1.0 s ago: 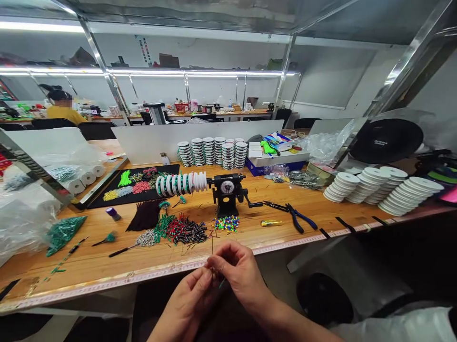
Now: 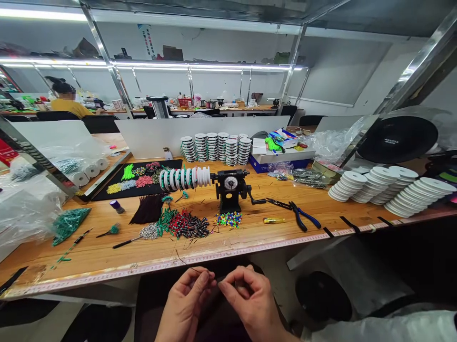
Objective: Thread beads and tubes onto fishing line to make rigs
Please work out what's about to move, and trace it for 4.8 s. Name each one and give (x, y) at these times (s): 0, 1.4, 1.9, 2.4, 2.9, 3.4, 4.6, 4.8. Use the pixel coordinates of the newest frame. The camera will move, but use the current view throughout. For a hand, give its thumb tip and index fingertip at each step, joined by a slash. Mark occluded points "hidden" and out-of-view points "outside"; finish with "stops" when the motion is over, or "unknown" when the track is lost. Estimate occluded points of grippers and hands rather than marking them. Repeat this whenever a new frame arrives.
fishing line rig with thin dark tube and green fittings: (204, 273) (205, 271) (206, 271) (206, 272) (203, 276) (207, 278) (196, 270) (193, 269)
left hand: (210, 275)/(208, 274) (216, 276)/(209, 271) (217, 278)/(210, 272) (217, 277)/(213, 272) (218, 278)/(215, 283) (222, 280)/(221, 286) (213, 272)/(213, 279) (210, 271)/(211, 278)
right hand: (218, 282)/(221, 295) (221, 279)/(226, 291) (221, 278)/(226, 290) (220, 277)/(226, 291) (225, 269)/(230, 287) (227, 268)/(221, 271) (222, 273)/(224, 281) (220, 274)/(222, 281)

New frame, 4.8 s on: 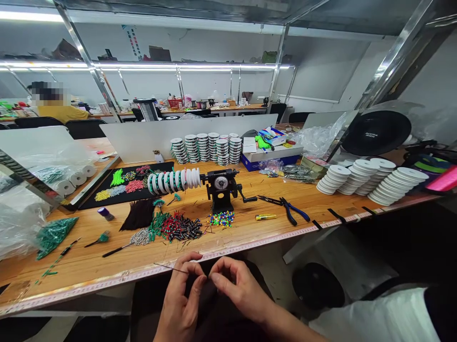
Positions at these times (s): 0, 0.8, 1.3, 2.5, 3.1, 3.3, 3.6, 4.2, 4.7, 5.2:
fishing line rig with thin dark tube and green fittings: (184, 273) (189, 277) (194, 277) (188, 283) hidden hidden hidden (182, 274) (188, 279) (188, 284)
left hand: (201, 274)/(202, 280) (202, 277)/(203, 282) (204, 278)/(205, 282) (208, 280)/(210, 280) (207, 282)/(209, 287) unknown
right hand: (211, 276)/(213, 283) (215, 280)/(215, 289) (216, 282)/(212, 288) (207, 277)/(211, 288) (204, 285)/(208, 289) unknown

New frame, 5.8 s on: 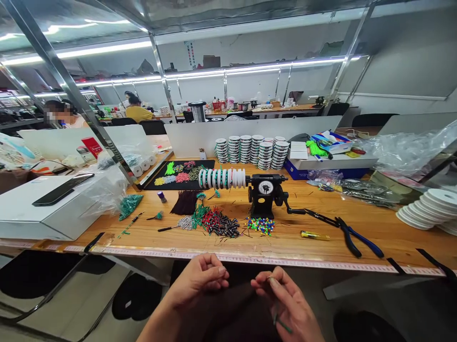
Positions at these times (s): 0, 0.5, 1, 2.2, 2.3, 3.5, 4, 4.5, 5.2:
fishing line rig with thin dark tube and green fittings: (275, 309) (275, 307) (279, 303) (281, 302) (282, 299) (277, 301) (275, 293) (275, 293) (276, 284)
left hand: (230, 269)/(221, 275) (163, 232)/(165, 236) (159, 238)/(168, 254) (204, 273)/(204, 271) (218, 272)/(222, 265) (222, 265)/(222, 270) (189, 230)/(188, 233) (192, 225)/(192, 230) (234, 295)/(230, 304)
right hand: (271, 278)/(271, 286) (273, 281)/(271, 289) (276, 274)/(275, 277) (279, 274)/(276, 271) (278, 272)/(276, 271) (272, 270)/(273, 272) (275, 268)/(272, 265) (275, 267)/(273, 267) (275, 263)/(274, 264)

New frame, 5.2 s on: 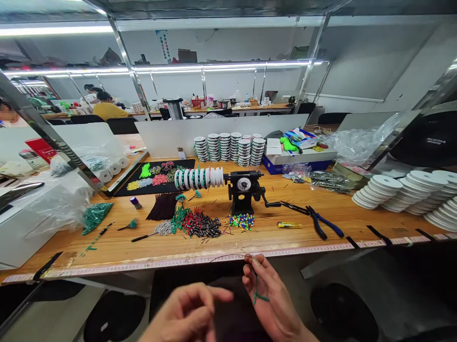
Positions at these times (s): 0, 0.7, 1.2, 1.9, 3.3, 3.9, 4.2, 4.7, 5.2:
fishing line rig with thin dark tube and green fittings: (255, 283) (254, 287) (247, 301) (247, 298) (230, 279) (225, 279) (227, 278) (225, 280) (228, 272)
left hand: (212, 305)/(210, 314) (208, 264)/(207, 260) (207, 266)/(202, 258) (210, 269)/(201, 266) (231, 288)/(231, 299) (223, 275)/(218, 290) (226, 274)/(220, 290) (226, 282)/(220, 295) (225, 274)/(228, 289)
right hand: (253, 262)/(254, 263) (260, 285)/(257, 294) (253, 299)/(252, 310) (252, 296)/(252, 306) (235, 296)/(225, 306) (232, 286)/(230, 274) (227, 283)/(227, 283) (223, 283)/(220, 278) (225, 275)/(226, 277)

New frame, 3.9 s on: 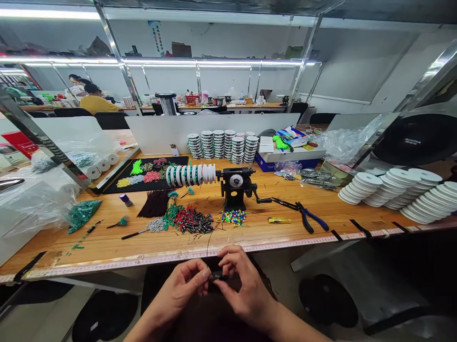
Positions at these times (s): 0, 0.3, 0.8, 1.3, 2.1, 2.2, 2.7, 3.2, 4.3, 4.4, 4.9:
fishing line rig with thin dark tube and green fittings: (214, 274) (217, 272) (214, 275) (218, 266) (215, 254) (215, 255) (221, 253) (220, 255) (221, 249) (218, 248) (217, 246)
left hand: (213, 270)/(208, 284) (215, 269)/(209, 284) (215, 276)/(209, 289) (215, 269)/(218, 283) (212, 266)/(212, 275) (213, 267)/(213, 276) (213, 257)/(218, 269) (218, 263)/(213, 274) (213, 306)/(219, 264) (201, 307)/(210, 260) (210, 296)/(222, 263)
right hand: (222, 280)/(219, 268) (217, 277)/(217, 277) (212, 277)/(210, 273) (215, 269)/(215, 272) (213, 270)/(210, 263) (212, 269)/(211, 265) (216, 260)/(217, 262) (215, 261)/(216, 263) (224, 242)/(213, 254) (221, 251)/(213, 252) (218, 259)/(215, 257)

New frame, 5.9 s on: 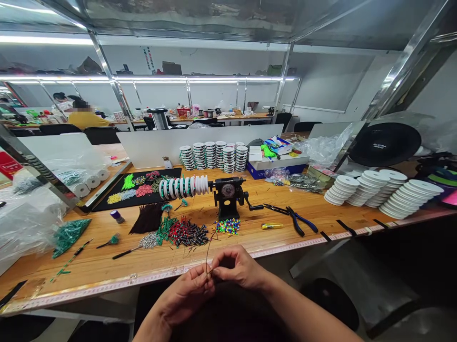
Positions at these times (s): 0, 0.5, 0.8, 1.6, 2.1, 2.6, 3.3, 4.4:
fishing line rig with thin dark tube and green fittings: (208, 262) (213, 261) (212, 262) (212, 264) (219, 264) (225, 264) (227, 275) (221, 272)
left hand: (209, 278)/(213, 277) (207, 274)/(209, 278) (208, 275)/(209, 278) (210, 276)/(214, 275) (214, 276)/(212, 282) (214, 274)/(218, 276) (223, 279)/(214, 287) (218, 283)/(214, 287)
right hand: (212, 275)/(212, 273) (210, 275)/(208, 266) (211, 273)/(209, 272) (211, 272)/(213, 272) (213, 271)/(214, 274) (217, 272)/(216, 279) (220, 278)/(217, 282) (223, 284)/(217, 278)

